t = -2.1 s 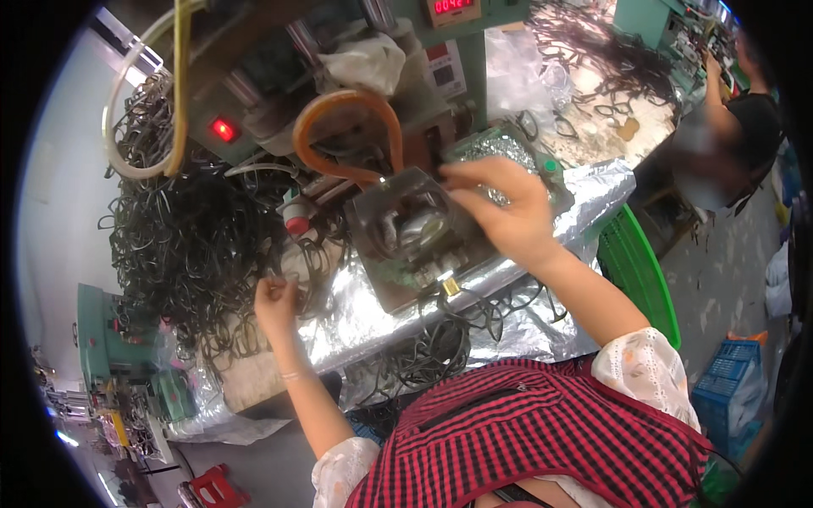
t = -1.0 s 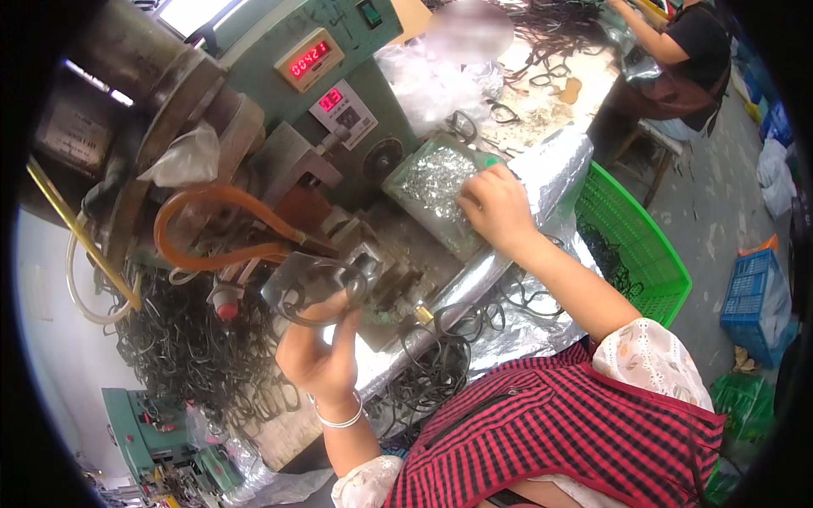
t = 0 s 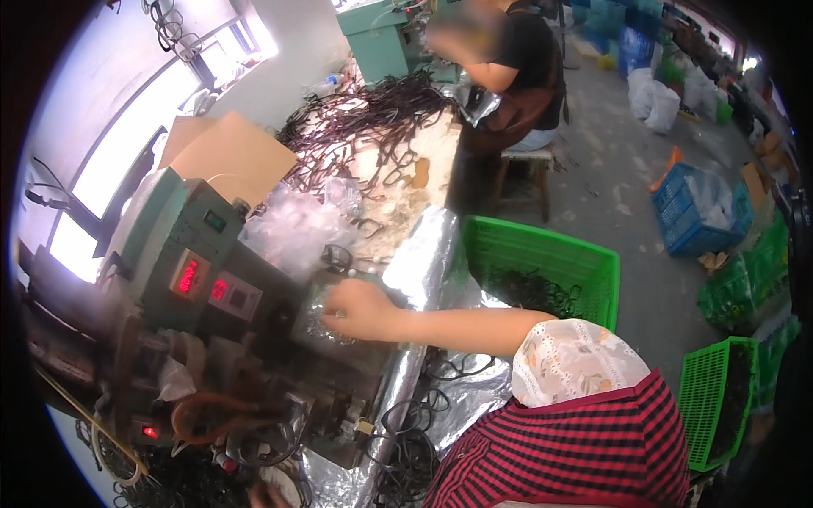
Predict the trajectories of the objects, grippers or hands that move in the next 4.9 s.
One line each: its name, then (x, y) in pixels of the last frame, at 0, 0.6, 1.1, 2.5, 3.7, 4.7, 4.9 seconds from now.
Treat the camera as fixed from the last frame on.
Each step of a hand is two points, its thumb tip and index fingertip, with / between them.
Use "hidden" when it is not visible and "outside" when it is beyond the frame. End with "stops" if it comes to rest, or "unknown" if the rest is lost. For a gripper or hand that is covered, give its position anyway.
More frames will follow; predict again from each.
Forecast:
dark eyeglass frame: (267, 438) (267, 438) (311, 372) hidden hidden hidden hidden
dark eyeglass frame: hidden hidden hidden (237, 469) (258, 435) stops
left hand: (277, 488)/(259, 485) (293, 501)/(283, 492) (289, 487)/(277, 483) (281, 475)/(269, 475) (294, 443)/(280, 440) (281, 507)/(268, 507) (266, 492)/(238, 495)
right hand: (324, 321)/(327, 314) (369, 315)/(361, 311) (300, 376)/(285, 355) (349, 311)/(350, 307) (312, 322)/(308, 317) (385, 323)/(374, 318) (312, 366)/(297, 354)

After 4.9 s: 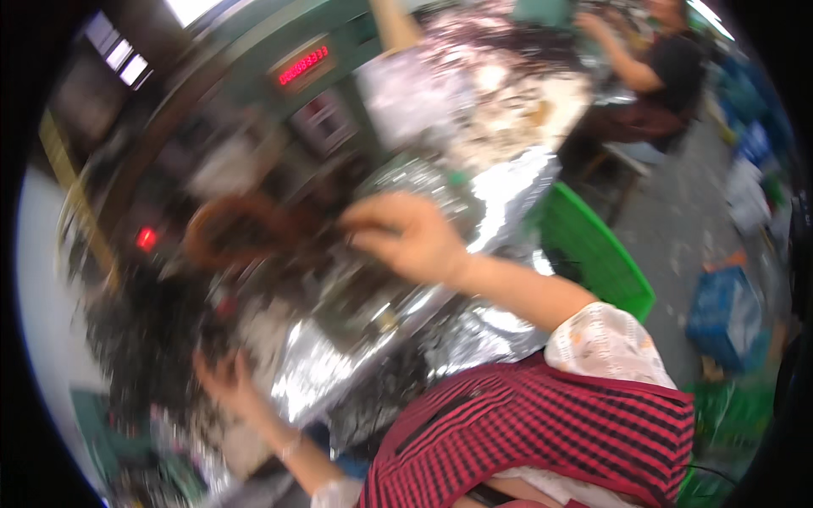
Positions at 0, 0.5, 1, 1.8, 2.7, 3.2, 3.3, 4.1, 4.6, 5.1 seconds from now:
dark eyeglass frame: (290, 269) (296, 299) hidden hidden hidden hidden hidden hidden hidden hidden
dark eyeglass frame: hidden (175, 346) (273, 276) (320, 265) (320, 265) (300, 286) hidden hidden hidden hidden
dark eyeglass frame: hidden hidden hidden hidden hidden hidden hidden (273, 289) (301, 284) (344, 241)
left hand: (238, 354)/(207, 347) (208, 352)/(197, 343) (302, 311)/(290, 306) (342, 336)/(307, 322) (249, 384)/(248, 378) (261, 387)/(256, 383) (258, 389)/(253, 383) (317, 324)/(276, 314) (327, 313)/(310, 300) (312, 343)/(288, 332)
right hand: (368, 236)/(358, 217) (332, 251)/(325, 214) (412, 209)/(410, 195) (420, 177)/(423, 169) (427, 224)/(414, 214) (335, 252)/(331, 209) (324, 254)/(321, 209) (441, 212)/(445, 202) (426, 179)/(426, 173) (440, 172)/(435, 163)

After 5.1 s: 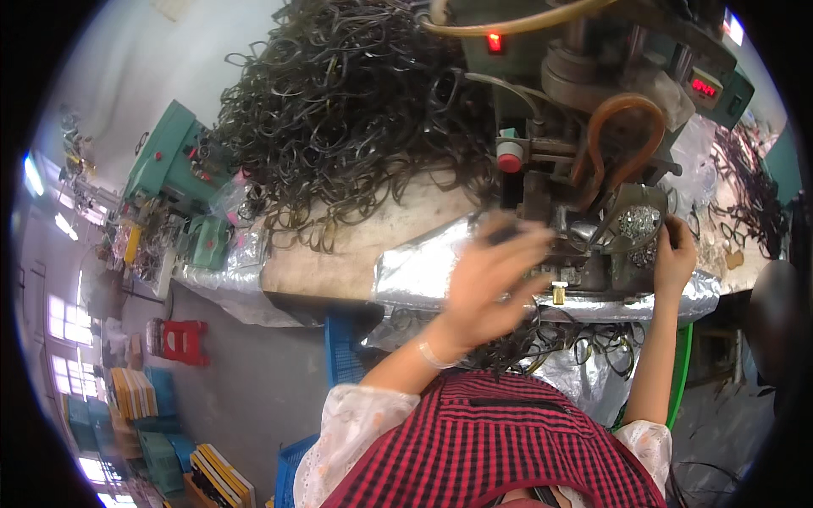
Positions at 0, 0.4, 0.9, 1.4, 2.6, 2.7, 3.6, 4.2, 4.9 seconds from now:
dark eyeglass frame: (631, 218) (631, 218) (631, 218) (589, 240) hidden hidden hidden hidden hidden
dark eyeglass frame: hidden hidden (374, 209) (390, 189) (569, 194) (599, 204) (568, 220) (532, 208) hidden
dark eyeglass frame: hidden hidden hidden hidden hidden hidden hidden (406, 190) (515, 198)
left hand: (521, 263)/(519, 236) (358, 217)/(369, 210) (377, 213)/(393, 193) (412, 206)/(425, 207) (579, 248)/(577, 233) (578, 255)/(584, 233) (375, 206)/(374, 201) (424, 204)/(418, 199) (567, 245)/(563, 230)
right hand: (665, 228)/(666, 218) (642, 217)/(643, 206) (642, 261)/(644, 241) (593, 211)/(608, 180) (642, 224)/(648, 224) (643, 223)/(650, 224) (675, 291)/(678, 280) (596, 213)/(608, 184) (637, 235)/(641, 229)

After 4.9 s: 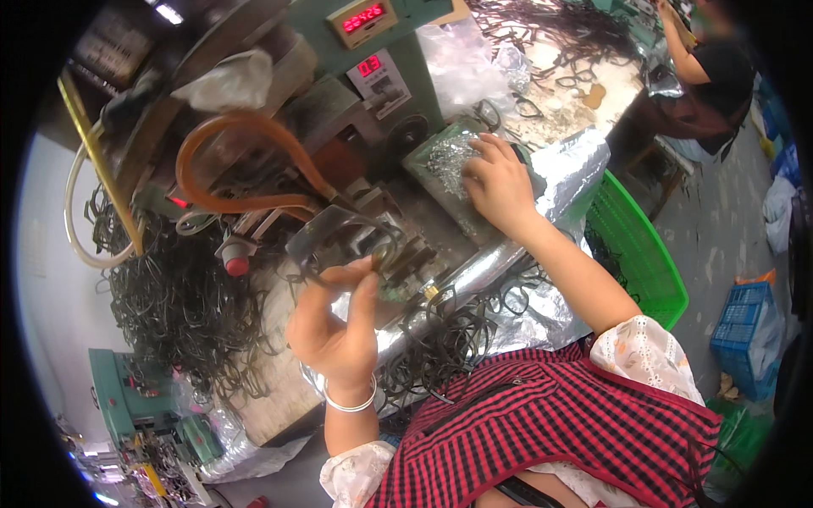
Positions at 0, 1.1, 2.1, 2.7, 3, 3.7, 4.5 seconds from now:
dark eyeglass frame: (343, 245) (404, 215) (404, 215) hidden hidden hidden hidden
dark eyeglass frame: hidden hidden (200, 268) (327, 250) (329, 262) (347, 245) (445, 173)
left hand: (368, 278)/(351, 273) (279, 319)/(293, 324) (238, 311)/(197, 305) (362, 284)/(330, 274) (363, 285)/(329, 275) (372, 280)/(346, 268) (297, 260)/(298, 262)
right hand: (471, 176)/(471, 167) (490, 166)/(489, 156) (378, 219)/(372, 181) (470, 169)/(469, 164) (476, 171)/(475, 166) (489, 146)/(487, 140) (492, 158)/(488, 149)

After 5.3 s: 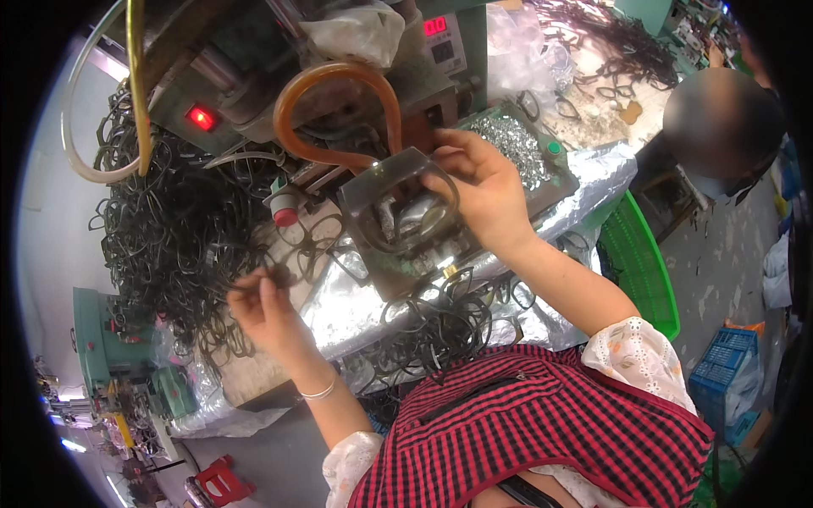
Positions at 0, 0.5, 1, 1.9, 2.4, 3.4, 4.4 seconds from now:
dark eyeglass frame: (264, 273) (324, 212) (376, 202) (435, 194) (404, 198) hidden hidden
dark eyeglass frame: hidden hidden hidden hidden (311, 261) (360, 211) (418, 187)
left hand: (263, 285)/(254, 281) (371, 254)/(346, 242) (405, 243)/(389, 234) (279, 291)/(277, 278) (303, 268)/(306, 260) (398, 246)/(385, 234) (295, 247)/(291, 260)
right hand: (431, 181)/(431, 142) (494, 170)/(491, 151) (508, 145)/(509, 139) (570, 177)/(568, 167) (447, 170)/(444, 137) (520, 176)/(528, 172) (491, 136)/(494, 131)

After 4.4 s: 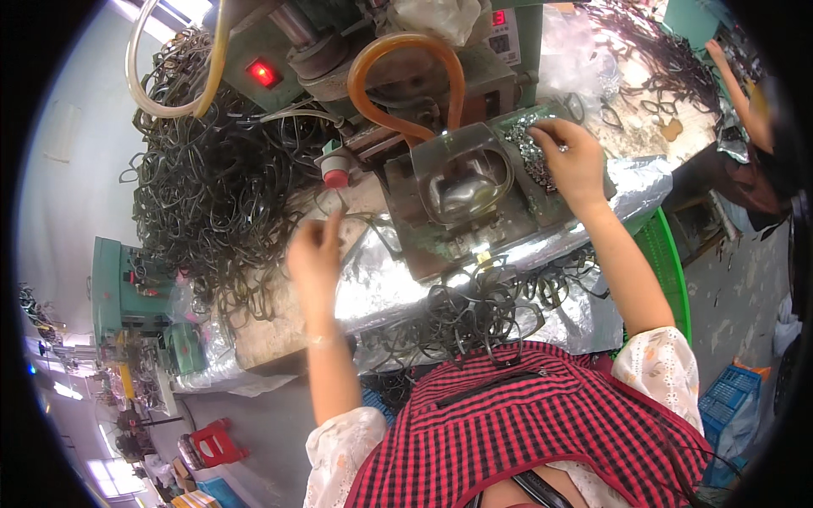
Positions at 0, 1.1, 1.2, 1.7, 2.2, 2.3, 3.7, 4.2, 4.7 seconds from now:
dark eyeglass frame: hidden (263, 213) (258, 153) (256, 154) hidden hidden (405, 275) (392, 219) (418, 165)
left hand: (334, 217)/(327, 230) (284, 231)/(282, 231) (280, 183)/(270, 178) (285, 176)/(278, 176) (279, 303)/(258, 300) (293, 274)/(284, 270) (442, 288)/(417, 266) (417, 259)/(393, 251) (441, 212)/(418, 195)
right hand: (539, 134)/(541, 129) (473, 171)/(472, 129) (464, 177)/(465, 134) (465, 173)/(473, 141) (594, 161)/(592, 123) (679, 180)/(676, 154) unknown

